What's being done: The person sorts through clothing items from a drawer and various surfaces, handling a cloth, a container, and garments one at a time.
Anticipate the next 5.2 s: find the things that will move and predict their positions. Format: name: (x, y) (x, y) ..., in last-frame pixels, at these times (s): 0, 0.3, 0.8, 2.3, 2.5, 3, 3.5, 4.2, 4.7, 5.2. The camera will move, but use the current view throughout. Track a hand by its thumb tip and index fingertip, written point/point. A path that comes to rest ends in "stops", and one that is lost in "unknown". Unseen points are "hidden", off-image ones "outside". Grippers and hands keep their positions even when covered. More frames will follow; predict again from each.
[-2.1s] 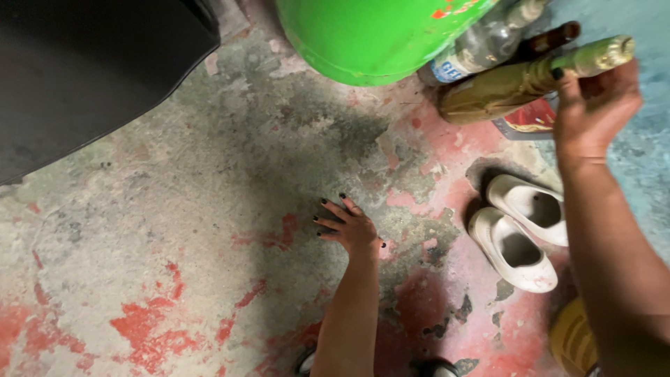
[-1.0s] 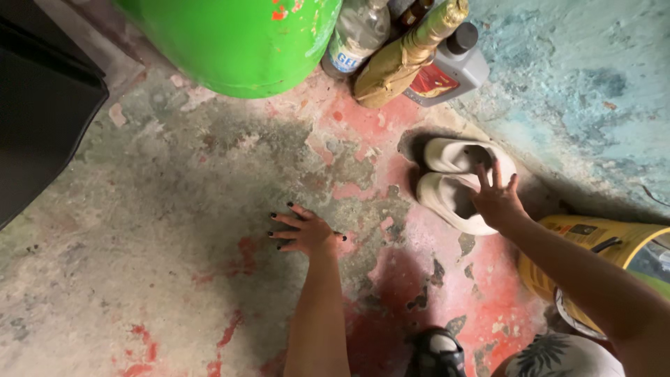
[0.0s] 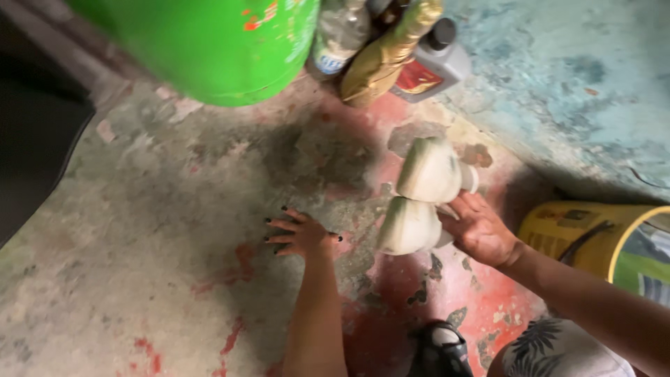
pair of white shoes: (424, 197) (477, 250) (562, 260) (605, 278) (605, 278) (605, 278) (605, 278) (605, 278) hidden hidden
left hand: (340, 234)/(282, 208) (340, 234)/(283, 210) (325, 229)/(277, 202) outside outside unknown
right hand: (458, 237)/(436, 216) (480, 272)/(467, 247) (644, 289)/(633, 273) unknown

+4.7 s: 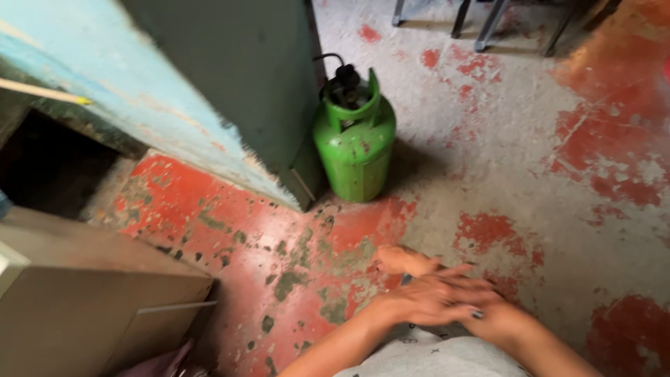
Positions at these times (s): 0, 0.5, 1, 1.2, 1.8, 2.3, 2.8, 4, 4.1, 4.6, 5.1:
dark plastic chair: (424, 10) (424, 10) (424, 10) (424, 10) (424, 10) (424, 10) (424, 10) outside outside outside outside
left hand: (469, 315)/(488, 292) (451, 204)/(445, 201) (467, 155)/(465, 157) (475, 134)/(475, 136) (560, 139)/(562, 144) (524, 83)/(522, 82) (452, 18)/(450, 19) outside outside outside outside
right hand: (384, 271)/(369, 260) (461, 203)/(448, 185) (499, 142)/(508, 119) (523, 146)/(536, 134) (627, 153)/(627, 154) (595, 61)/(593, 60) outside outside outside outside outside

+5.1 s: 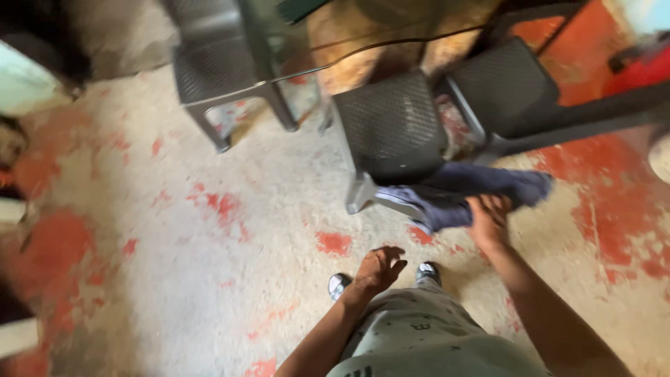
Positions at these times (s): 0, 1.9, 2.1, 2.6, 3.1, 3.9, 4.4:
dark plastic chair: (398, 147) (379, 142) (380, 134) stops
purple cloth: (466, 195) (421, 196) (431, 187) stops
left hand: (405, 262)/(402, 252) (369, 254)/(360, 249) (322, 275)/(313, 270) (183, 305)/(182, 304) outside/(101, 376) outside outside
right hand: (470, 218)/(467, 199) (383, 196)/(377, 186) (325, 226)/(317, 220) (184, 229)/(175, 227) (20, 336)/(17, 336) outside outside

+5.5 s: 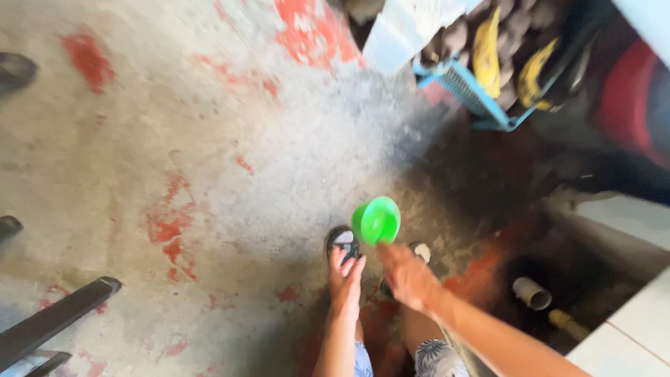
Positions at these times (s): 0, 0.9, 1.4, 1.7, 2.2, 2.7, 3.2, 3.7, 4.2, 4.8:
green plastic cup: (377, 221) outside hidden hidden hidden hidden hidden hidden hidden hidden
left hand: (363, 260)/(344, 245) outside outside outside unknown
right hand: (388, 274)/(381, 248) outside outside outside unknown

